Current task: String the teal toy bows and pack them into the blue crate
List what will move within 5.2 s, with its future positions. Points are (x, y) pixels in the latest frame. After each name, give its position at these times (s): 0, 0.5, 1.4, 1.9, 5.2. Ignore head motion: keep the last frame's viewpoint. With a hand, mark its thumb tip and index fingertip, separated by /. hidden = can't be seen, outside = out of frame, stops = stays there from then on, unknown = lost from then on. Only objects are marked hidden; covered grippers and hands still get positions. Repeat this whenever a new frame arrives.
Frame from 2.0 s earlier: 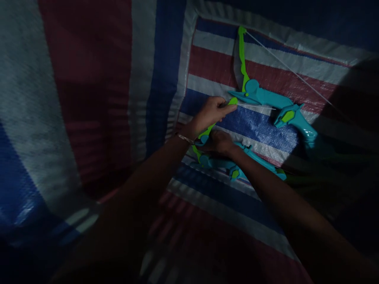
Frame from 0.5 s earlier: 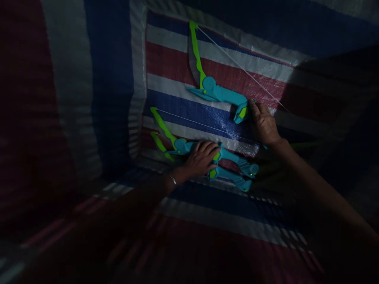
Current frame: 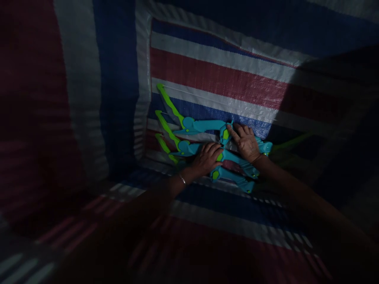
left hand: (221, 162)/(222, 150) (222, 163)/(225, 150) (222, 160)/(224, 131) (222, 160)/(222, 130) unknown
right hand: (236, 137)/(225, 125) (232, 138)/(224, 126) (234, 142)/(226, 131) outside/(244, 273) (267, 127)/(265, 114)

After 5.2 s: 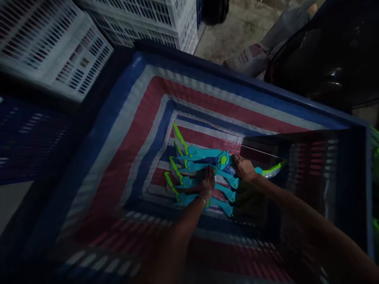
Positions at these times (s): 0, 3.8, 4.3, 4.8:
teal toy bow with green limbs: hidden (267, 145) (238, 142) (224, 140)
right hand: (232, 165)/(231, 159) (247, 147)/(241, 152) unknown

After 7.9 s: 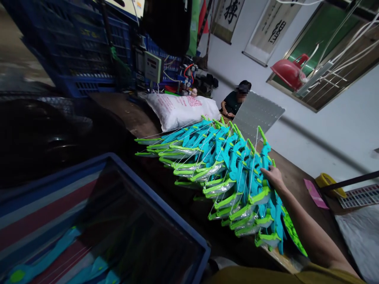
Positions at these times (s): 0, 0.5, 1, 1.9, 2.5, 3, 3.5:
teal toy bow with green limbs: (266, 175) (208, 156) outside outside outside hidden outside
right hand: (261, 169)/(264, 172) (200, 192)/(201, 185) outside outside outside outside outside

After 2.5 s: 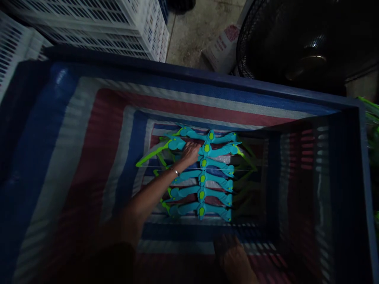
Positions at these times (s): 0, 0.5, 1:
teal toy bow with green limbs: (207, 148) (177, 149) (198, 154)
left hand: (198, 155)/(201, 151) (191, 164)/(187, 158) (210, 147)/(213, 151)
right hand: (223, 251)/(214, 243) (217, 250)/(208, 247) (217, 175)/(210, 166)

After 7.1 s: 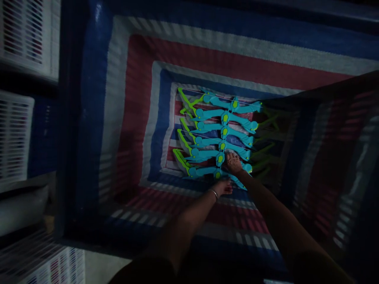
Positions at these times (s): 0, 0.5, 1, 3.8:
left hand: (233, 178)/(233, 181) (216, 172)/(220, 155) (218, 169)/(220, 156) (219, 167)/(223, 156)
right hand: (224, 163)/(226, 154) (225, 162)/(225, 154) (227, 178)/(222, 170) unknown

